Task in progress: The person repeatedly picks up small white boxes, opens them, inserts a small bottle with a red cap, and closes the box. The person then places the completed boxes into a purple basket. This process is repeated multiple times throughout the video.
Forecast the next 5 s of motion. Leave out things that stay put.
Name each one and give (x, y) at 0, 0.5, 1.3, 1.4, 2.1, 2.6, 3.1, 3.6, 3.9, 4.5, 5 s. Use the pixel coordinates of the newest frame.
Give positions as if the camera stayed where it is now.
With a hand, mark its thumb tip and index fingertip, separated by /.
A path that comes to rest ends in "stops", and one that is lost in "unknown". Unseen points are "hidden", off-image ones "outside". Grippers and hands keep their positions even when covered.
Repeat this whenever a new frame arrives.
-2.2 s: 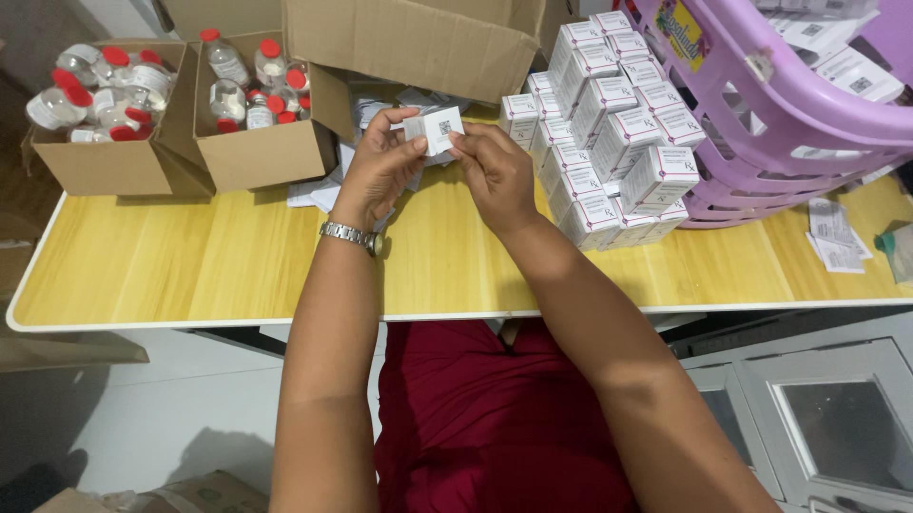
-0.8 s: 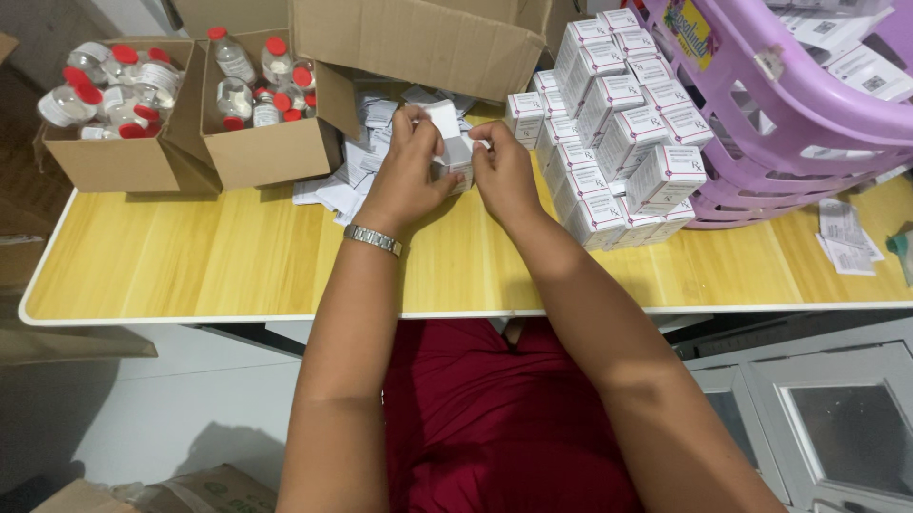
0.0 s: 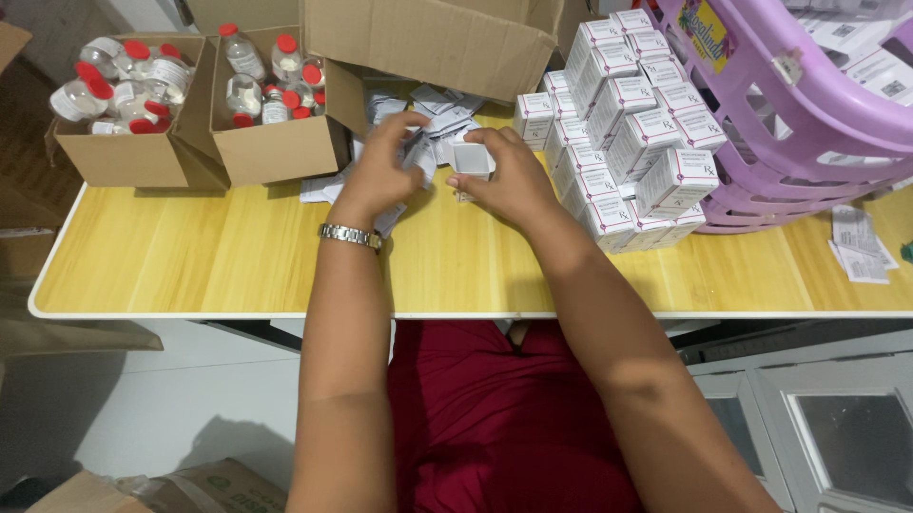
small white medicine box: (471, 168) (472, 164) (480, 187) (480, 185) (480, 184) (475, 179) (475, 186) (477, 178) (477, 181) (478, 182) (474, 193)
folded paper leaflet: hidden hidden (471, 138) (470, 139) (478, 144) (472, 156) (472, 172) hidden hidden hidden hidden
small clear bottle with red cap: (244, 97) (244, 97) (244, 97) (244, 97) (244, 97) (244, 97) (244, 97) (244, 97) (292, 106) (389, 124) (470, 139)
left hand: (424, 177)/(425, 127) (424, 174)/(408, 143) (467, 155)/(460, 115) (474, 168)/(458, 106) (477, 196)/(465, 114) (473, 194)/(468, 115) (464, 191)/(461, 112) (242, 111)/(226, 105) (239, 95)/(231, 95) (254, 33)/(232, 34) (474, 113)/(448, 132)
right hand: (453, 183)/(471, 139) (450, 183)/(472, 133) (475, 141)/(477, 127) (477, 137)/(479, 128) (489, 141)/(491, 128) (478, 147)/(480, 139) (478, 155)/(484, 148) (481, 148)/(486, 147) (482, 151)/(487, 148) (478, 159)/(488, 149) (485, 165)/(489, 153)

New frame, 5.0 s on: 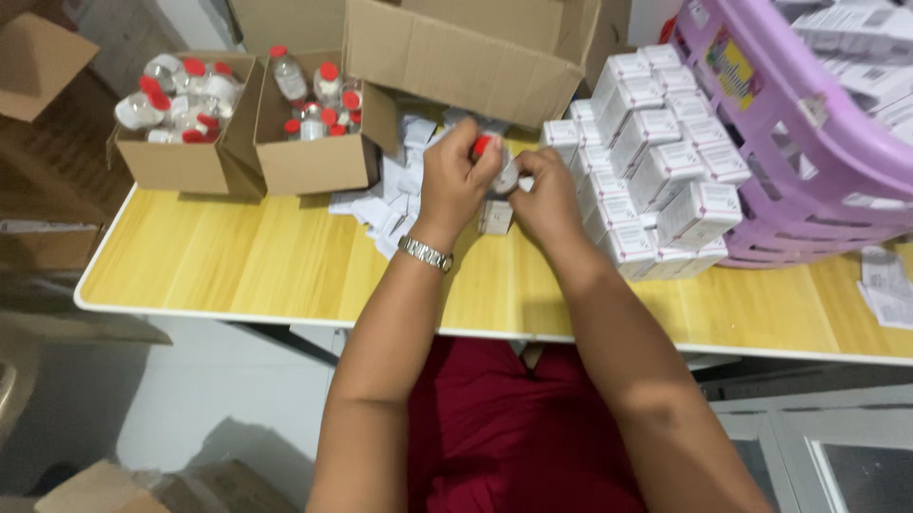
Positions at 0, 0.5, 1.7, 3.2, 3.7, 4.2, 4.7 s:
small white medicine box: (496, 211) (495, 210) (493, 206) (494, 200) (492, 186) (504, 192) (502, 194)
left hand: (499, 136)/(473, 153) (489, 148)/(463, 166) (472, 149)/(490, 150) (498, 222)/(487, 160) (497, 212)/(469, 159) (504, 211)/(494, 172) (498, 199)/(472, 164)
right hand: (508, 184)/(513, 173) (503, 176)/(509, 170) (512, 179)/(500, 171) (491, 190)/(494, 162) (500, 172)/(499, 160) (516, 164)/(526, 135) (512, 175)/(502, 170)

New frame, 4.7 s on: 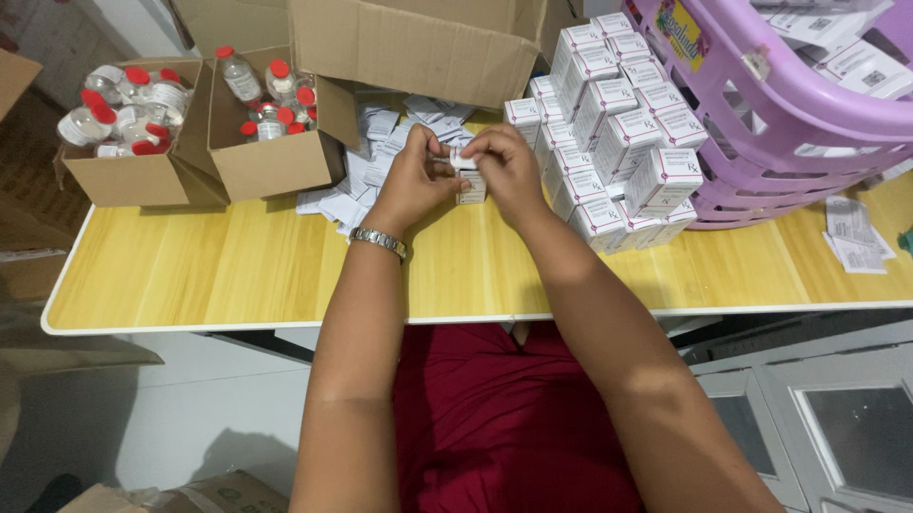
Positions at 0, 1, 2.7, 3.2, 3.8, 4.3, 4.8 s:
small white medicine box: (468, 180) (456, 161) hidden hidden (527, 144) stops
small white medicine box: hidden hidden hidden hidden outside (425, 125) (438, 148)
left hand: (465, 184)/(436, 151) (454, 181)/(458, 152) (832, 5)/outside (796, 59)/(788, 39) outside (423, 133)/(382, 85) (422, 126)/(428, 117)
right hand: (476, 159)/(466, 155) (456, 182)/(456, 172) (879, 57)/(881, 14) (795, 101)/(802, 79) outside (450, 148)/(452, 110) (447, 173)/(452, 131)

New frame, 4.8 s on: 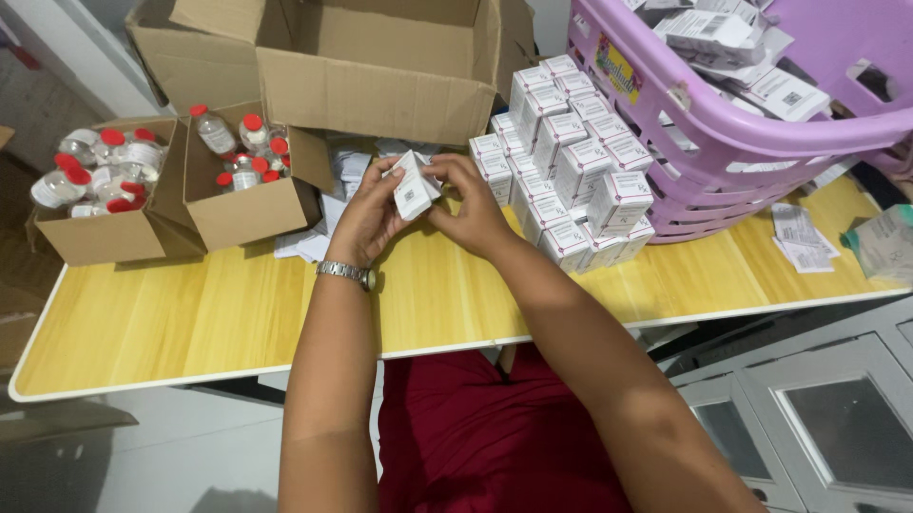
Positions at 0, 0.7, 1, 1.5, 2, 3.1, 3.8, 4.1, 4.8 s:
small white medicine box: (414, 187) (419, 184) (418, 184) (411, 187) (413, 187) (427, 198) (423, 216) (421, 218) (423, 227)
folded paper leaflet: hidden hidden hidden hidden hidden hidden hidden (387, 197) (413, 176)
left hand: (396, 168)/(402, 158) (397, 167)/(404, 156) (398, 165)/(410, 161) (393, 163)/(412, 171) (393, 164)/(413, 172) (436, 233)/(409, 191) (386, 193)/(373, 185) (386, 216)/(379, 179) (406, 185)/(412, 158)
right hand: (424, 210)/(425, 171) (428, 202)/(430, 184) (431, 207)/(419, 187) (425, 207)/(412, 192) (426, 207)/(413, 191) (428, 204)/(430, 158) (436, 200)/(437, 167) (434, 198)/(424, 185) (424, 211)/(428, 173)

